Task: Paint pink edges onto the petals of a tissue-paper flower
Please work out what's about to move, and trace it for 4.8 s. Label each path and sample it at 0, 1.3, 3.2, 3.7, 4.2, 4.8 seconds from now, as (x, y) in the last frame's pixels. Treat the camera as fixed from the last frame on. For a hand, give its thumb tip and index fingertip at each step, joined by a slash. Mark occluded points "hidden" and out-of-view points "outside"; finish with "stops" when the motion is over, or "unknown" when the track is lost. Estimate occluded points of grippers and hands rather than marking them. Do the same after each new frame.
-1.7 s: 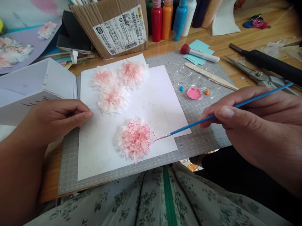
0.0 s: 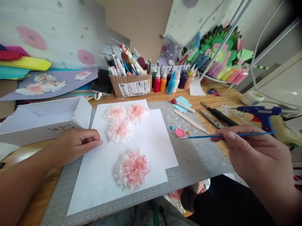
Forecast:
thin blue paintbrush: hidden (221, 130) (195, 155) hidden hidden (193, 152)
left hand: (102, 141)/(94, 148) (101, 141)/(92, 147) (94, 141)/(89, 143) (98, 141)/(91, 144) (97, 142)/(90, 144) (96, 141)/(88, 144)

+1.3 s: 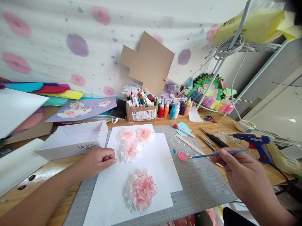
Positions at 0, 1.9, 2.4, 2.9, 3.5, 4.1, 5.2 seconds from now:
thin blue paintbrush: (217, 154) (198, 177) hidden hidden (195, 174) (197, 175) (197, 177)
left hand: (116, 160)/(107, 166) (109, 160)/(103, 162) (113, 160)/(106, 163) (112, 161)/(105, 163) (111, 160)/(104, 163) (111, 159)/(104, 163) (114, 160)/(106, 164)
right hand: (219, 151)/(218, 153) (194, 176)/(196, 175) unknown

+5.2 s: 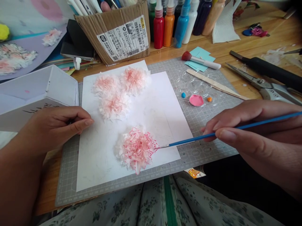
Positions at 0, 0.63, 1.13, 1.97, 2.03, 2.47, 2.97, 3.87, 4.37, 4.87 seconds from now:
thin blue paintbrush: (229, 131) (230, 127) (229, 126) (277, 120) (283, 119) (247, 178) (231, 202) (227, 207) (228, 212) (235, 216)
left hand: (91, 121)/(85, 126) (91, 120)/(85, 126) (91, 120)/(85, 125) (93, 120)/(89, 127) (93, 120)/(89, 127) (94, 123)/(91, 126) (94, 127)/(92, 125) (94, 123)/(91, 123) (95, 121)/(91, 122) (95, 121)/(91, 121)

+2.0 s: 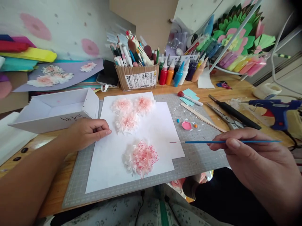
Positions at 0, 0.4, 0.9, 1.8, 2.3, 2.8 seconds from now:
thin blue paintbrush: (225, 142) (215, 179) (207, 197) (204, 200) (205, 203) (209, 205)
right hand: (230, 139)/(229, 140) (212, 181)/(214, 179) (200, 199)/(198, 189) (198, 201)/(191, 192) (199, 205)/(193, 195) (201, 204)/(194, 194)

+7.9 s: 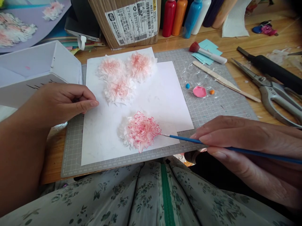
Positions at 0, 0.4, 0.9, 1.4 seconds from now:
thin blue paintbrush: (232, 148) (233, 148) (232, 152) (232, 157)
right hand: (208, 152)/(198, 143) (207, 147)/(194, 141) (209, 156)/(200, 149) (213, 157)/(199, 151)

